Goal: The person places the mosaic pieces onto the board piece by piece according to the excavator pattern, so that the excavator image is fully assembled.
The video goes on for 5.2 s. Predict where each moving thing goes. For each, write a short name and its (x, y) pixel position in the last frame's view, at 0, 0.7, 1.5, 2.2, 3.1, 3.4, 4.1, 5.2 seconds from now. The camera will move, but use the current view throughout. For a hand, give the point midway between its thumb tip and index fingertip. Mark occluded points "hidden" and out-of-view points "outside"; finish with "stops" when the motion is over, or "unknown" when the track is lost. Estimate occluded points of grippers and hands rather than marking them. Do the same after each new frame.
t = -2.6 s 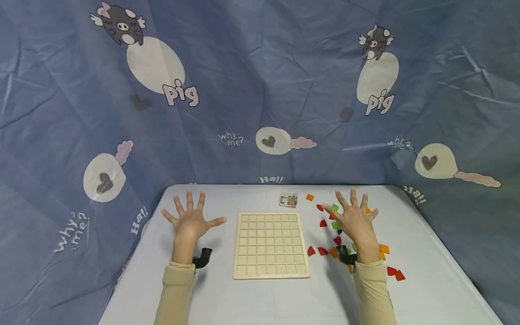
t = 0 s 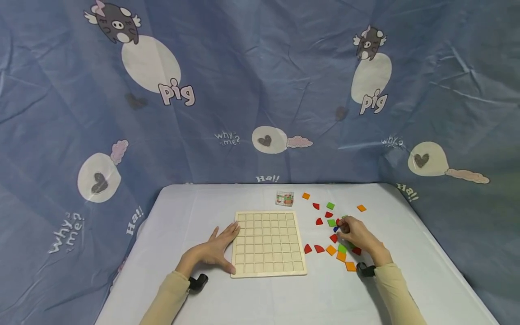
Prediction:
blue half-circle mosaic piece: (336, 229) (332, 228) (325, 226) (319, 226) (317, 229) (316, 228) (294, 227) (294, 227)
right hand: (332, 229) (327, 229) (320, 226) (313, 228) (310, 232) (308, 231) (286, 230) (286, 231)

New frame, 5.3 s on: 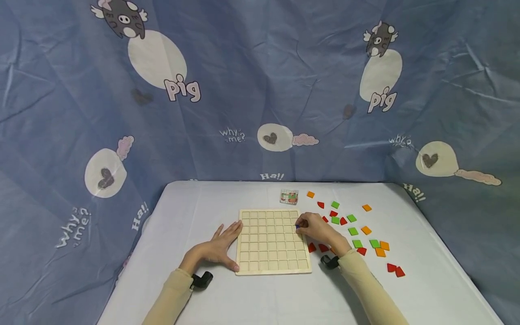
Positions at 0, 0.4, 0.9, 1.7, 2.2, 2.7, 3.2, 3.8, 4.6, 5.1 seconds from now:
orange square mosaic piece: (335, 249) (335, 249) (335, 249) (335, 249) (335, 249) (335, 249) (335, 249) (335, 249) (314, 234) (298, 234)
right hand: (291, 229) (290, 229) (296, 228) (331, 220) (330, 221) (330, 221) (331, 243) (330, 249) (308, 236) (293, 236)

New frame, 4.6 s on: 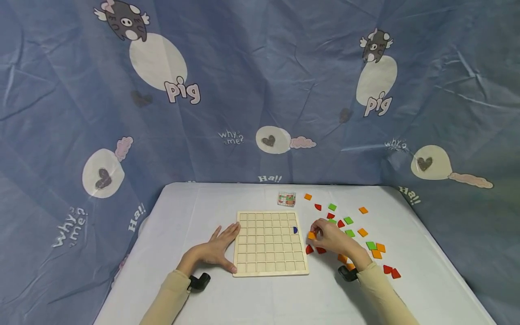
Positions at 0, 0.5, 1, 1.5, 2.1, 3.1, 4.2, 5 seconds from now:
orange square mosaic piece: (312, 236) (296, 236) stops
green square mosaic piece: (332, 221) (332, 221) (332, 221) (332, 221) hidden (332, 223) (292, 228) (285, 230)
right hand: (306, 238) (291, 238) (289, 239) (289, 239) (316, 222) (326, 224) (287, 230) (279, 231)

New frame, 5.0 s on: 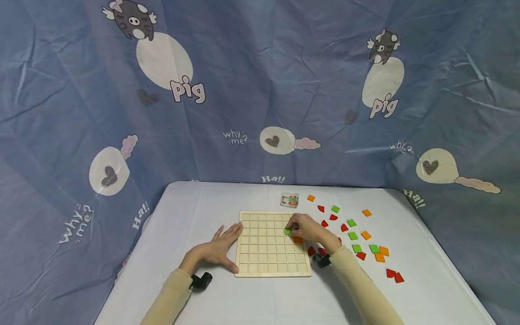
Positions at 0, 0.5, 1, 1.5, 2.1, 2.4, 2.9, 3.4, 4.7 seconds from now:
green square mosaic piece: (352, 222) (352, 222) (352, 222) (351, 223) (351, 223) (344, 221) (306, 232) (289, 237) (289, 240)
right hand: (282, 232) (290, 225) (333, 215) (345, 222) (345, 225) (337, 222) (300, 232) (283, 238) (286, 232)

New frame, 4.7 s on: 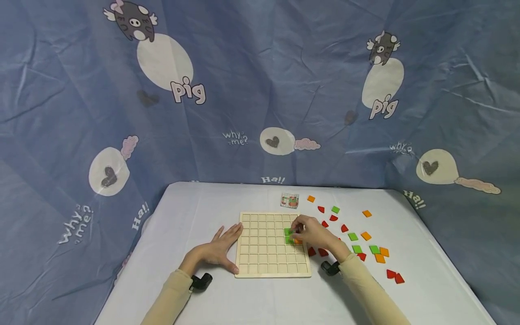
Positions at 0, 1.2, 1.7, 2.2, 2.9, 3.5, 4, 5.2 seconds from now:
green square mosaic piece: (336, 209) (336, 210) (334, 209) (308, 215) (280, 240) stops
right hand: (287, 233) (330, 212) (328, 210) (304, 216) (277, 240) (276, 241) (280, 238) (346, 238)

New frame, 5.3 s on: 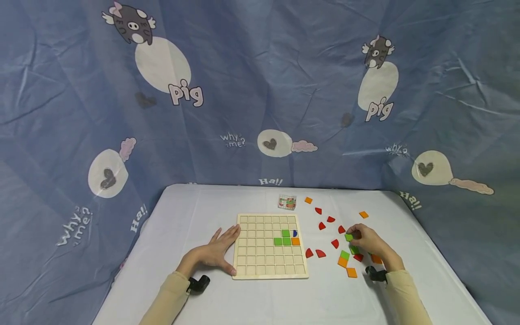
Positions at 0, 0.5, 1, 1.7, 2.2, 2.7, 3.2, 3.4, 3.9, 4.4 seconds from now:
green square mosaic piece: (349, 237) (346, 235) (312, 233) (269, 242) stops
right hand: (342, 238) (339, 236) (306, 234) (263, 243) (263, 242) (263, 243) (263, 241) (274, 242) (327, 246) (347, 252)

